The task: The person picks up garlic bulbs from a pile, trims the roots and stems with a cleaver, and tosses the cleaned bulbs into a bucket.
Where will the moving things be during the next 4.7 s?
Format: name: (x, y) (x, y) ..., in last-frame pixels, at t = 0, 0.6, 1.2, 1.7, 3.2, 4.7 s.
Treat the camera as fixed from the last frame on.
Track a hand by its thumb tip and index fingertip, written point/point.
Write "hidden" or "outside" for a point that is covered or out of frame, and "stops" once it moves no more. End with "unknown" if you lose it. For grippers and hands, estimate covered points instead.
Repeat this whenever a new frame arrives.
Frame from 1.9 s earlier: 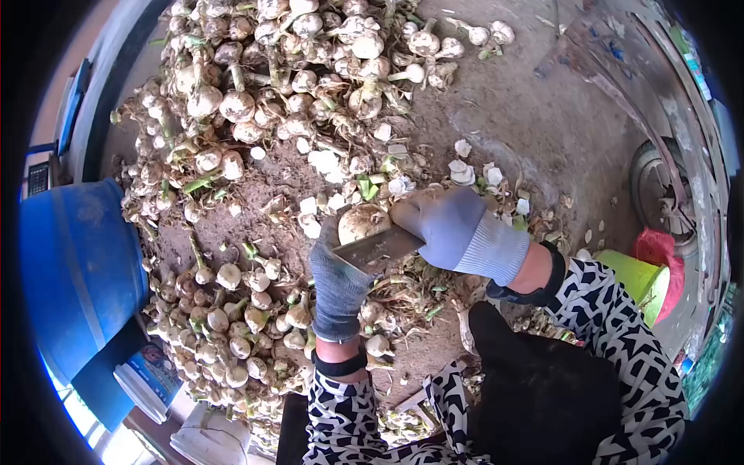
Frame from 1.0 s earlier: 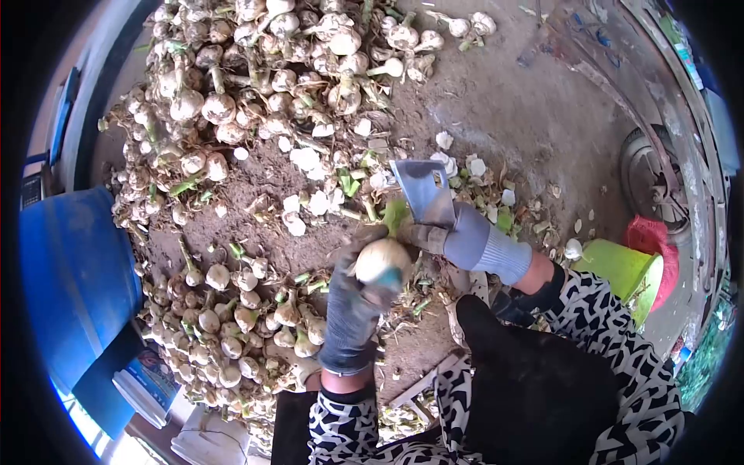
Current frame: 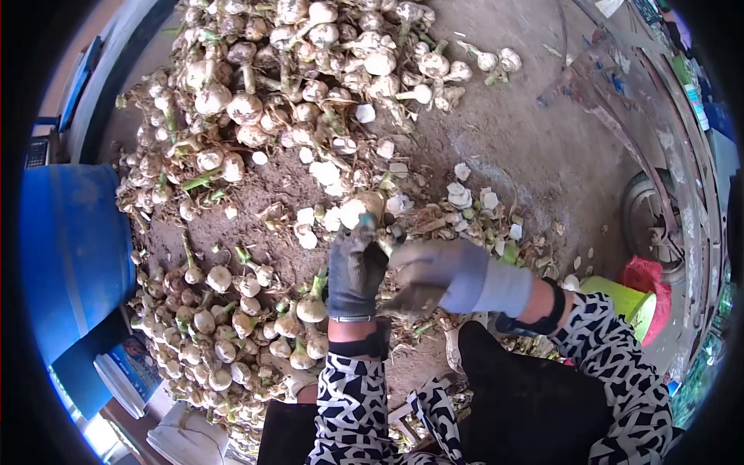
metal cleaver: (409, 302) (396, 280) (445, 224) hidden (445, 215) (408, 223)
garlic bulb: (362, 212) (383, 261) (400, 281) (315, 310) (334, 346) (334, 346)
small garlic bulb: (422, 94) (422, 94) (422, 94) (422, 94) (379, 271) hidden
garlic bulb: (380, 62) (380, 62) (380, 62) (380, 62) (380, 62) (398, 265)
left hand: (358, 235)/(368, 214) (414, 291)/(386, 256) (412, 289)/(396, 258) (328, 298)/(320, 294) (404, 277)/(394, 246) (434, 292)/(404, 248)
right hand: (410, 289)/(411, 285) (428, 261)/(423, 243) (441, 247)/(432, 237) (393, 131)/(401, 128) (437, 249)/(434, 246) (442, 234)/(435, 217)

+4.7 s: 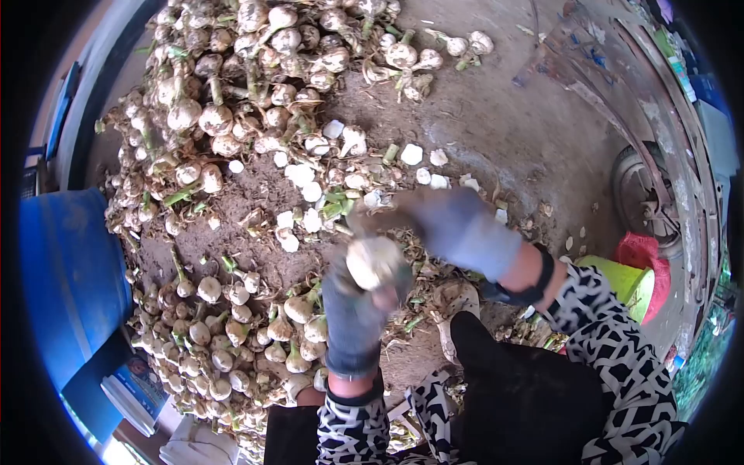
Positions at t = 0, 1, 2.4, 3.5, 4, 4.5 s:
metal cleaver: (381, 219) (355, 143) (394, 84) (405, 197) (404, 234) (425, 62)
garlic bulb: (374, 262) (301, 315) hidden hidden hidden hidden
garlic bulb: hidden (359, 173) (300, 312) hidden hidden hidden
garlic bulb: (416, 86) (416, 86) hidden (418, 286) (389, 285) (301, 305)
left hand: (406, 288)/(375, 244) (307, 309)/(302, 302) (307, 324)/(284, 311) (414, 281)/(411, 249) (401, 288)/(395, 258) (289, 324)/(287, 291)
right hand: (417, 226)/(408, 209) (356, 144)/(364, 142) (425, 94)/(429, 89) (426, 205)/(423, 200) (423, 245)/(414, 239) (424, 64)/(432, 65)

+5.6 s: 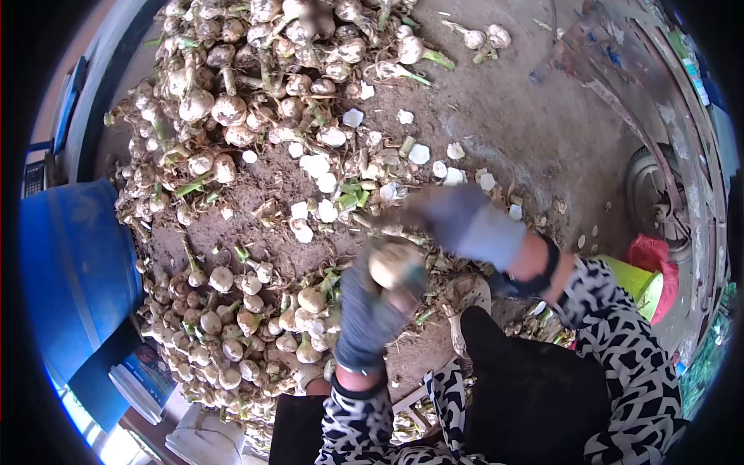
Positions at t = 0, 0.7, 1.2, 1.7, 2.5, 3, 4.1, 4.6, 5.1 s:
metal cleaver: (393, 217) (397, 237) (425, 217) (326, 172) (421, 213) outside (481, 108) (453, 189) (388, 313)
garlic bulb: (394, 264) (387, 279) (390, 279) (310, 300) (310, 300) (310, 300) hidden hidden hidden
garlic bulb: hidden hidden hidden hidden hidden hidden (272, 219) (265, 225) (317, 305)
left hand: (411, 280)/(388, 234) (432, 291)/(390, 258) (410, 303)/(387, 263) (284, 330)/(269, 313) (183, 103)/(152, 94) (225, 73)/(215, 54) (227, 199)/(219, 181) (286, 248)/(245, 244) (348, 330)/(304, 273)
right hand: (419, 227)/(411, 214) (433, 241)/(427, 232) (411, 260)/(420, 263) (348, 166)/(337, 158) (430, 262)/(424, 255) outside (470, 105)/(476, 96) (440, 198)/(440, 181) (417, 319)/(406, 299)

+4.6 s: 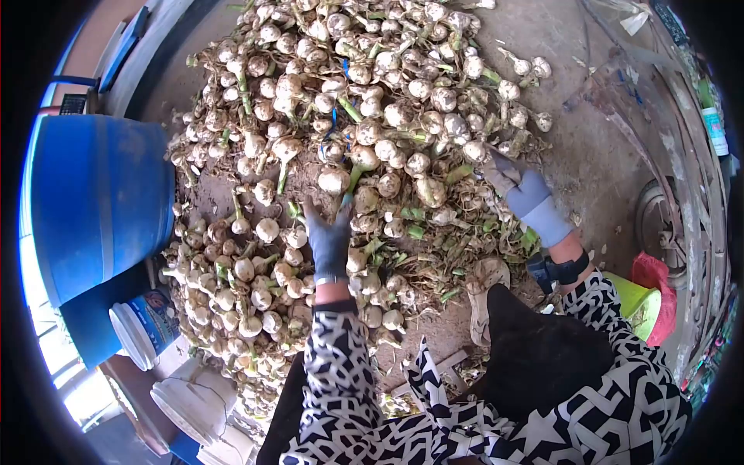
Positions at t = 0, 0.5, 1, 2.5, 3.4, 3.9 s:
metal cleaver: (500, 170) (441, 255) (439, 294) (431, 282) (498, 241) (484, 261)
garlic bulb: (334, 180) (392, 233) (432, 289) hidden hidden hidden
garlic bulb: (389, 185) (389, 185) (389, 185) (380, 245) (456, 286) (453, 319)
left hand: (349, 202)/(309, 195) (414, 256)/(382, 209) (454, 319)/(426, 268) (365, 258)/(392, 245) (486, 309)/(472, 277) (460, 354)/(467, 316)
right hand: (491, 173)/(490, 164) (463, 263)/(457, 245) (462, 288)/(463, 269) (437, 297)/(442, 292) (494, 268)/(491, 266) (494, 275)/(491, 267)

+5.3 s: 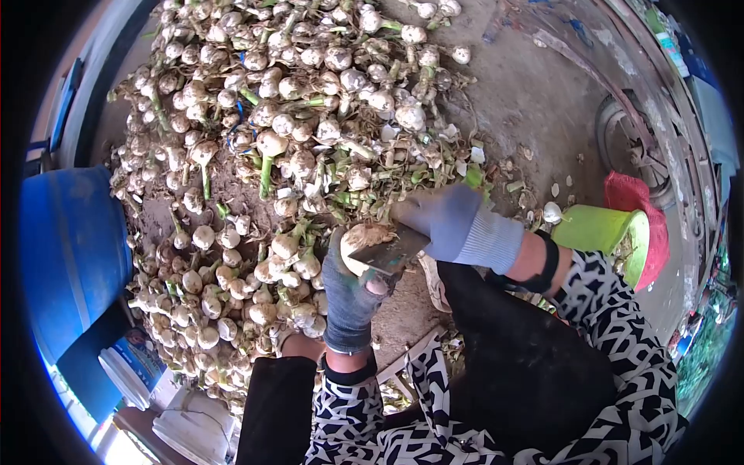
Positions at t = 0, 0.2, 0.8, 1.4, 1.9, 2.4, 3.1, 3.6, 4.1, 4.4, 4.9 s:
metal cleaver: (389, 251) (423, 172) (415, 214) (349, 215) (358, 252) (395, 180) (299, 149) (328, 199) (378, 174) (390, 164) (396, 196)
garlic bulb: (367, 245) (399, 272) (346, 303) hidden hidden hidden hidden hidden hidden hidden hidden
garlic bulb: hidden hidden hidden (312, 205) (341, 231) (374, 243) hidden hidden hidden hidden hidden
garlic bulb: hidden hidden hidden hidden hidden hidden hidden (311, 186) (367, 226) (359, 218) (277, 293)
left hand: (392, 269)/(344, 230) (413, 319)/(384, 235) (347, 337)/(364, 279) (304, 215)/(321, 199) (354, 245)/(341, 224) (397, 263)/(367, 219) (295, 211)/(263, 180) (330, 194)/(309, 171) (365, 226)/(357, 205) (384, 237)/(353, 196) (298, 275)/(289, 273)
right hand: (411, 236)/(403, 214) (428, 194)/(434, 185) (421, 226)/(419, 219) (362, 240)/(344, 225) (400, 233)/(382, 214) (397, 224)/(399, 231) (308, 167)/(308, 158) (365, 194)/(367, 184) (405, 195)/(401, 184) (390, 206)/(386, 208) (401, 216)/(403, 212)

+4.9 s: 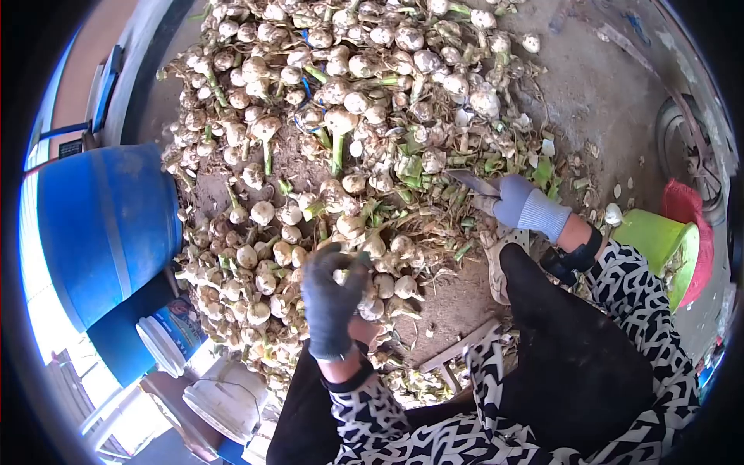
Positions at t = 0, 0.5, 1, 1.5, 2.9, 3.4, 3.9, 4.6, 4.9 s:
metal cleaver: (472, 183) (444, 179) (465, 151) (465, 160) (465, 180) (476, 157) (493, 174) (470, 126) (485, 81)
garlic bulb: (353, 183) (344, 190) (429, 241) (433, 208) hidden hidden hidden hidden hidden
garlic bulb: hidden hidden hidden hidden (378, 181) (442, 212) (451, 192) (387, 246) hidden
left hand: (369, 257)/(359, 255) (366, 188)/(363, 181) (433, 226)/(445, 223) (458, 221)/(430, 186) (396, 180)/(385, 173) (458, 206)/(441, 186) (476, 221)/(438, 171) (407, 265)/(379, 241) (424, 219)/(400, 194)
right hand: (477, 204)/(477, 200) (454, 196)/(452, 195) (465, 181)/(453, 173) (463, 202)/(462, 192) (471, 189)/(474, 185) (478, 190)/(467, 167) (484, 196)/(483, 186) (506, 136)/(498, 130) (493, 98)/(484, 92)

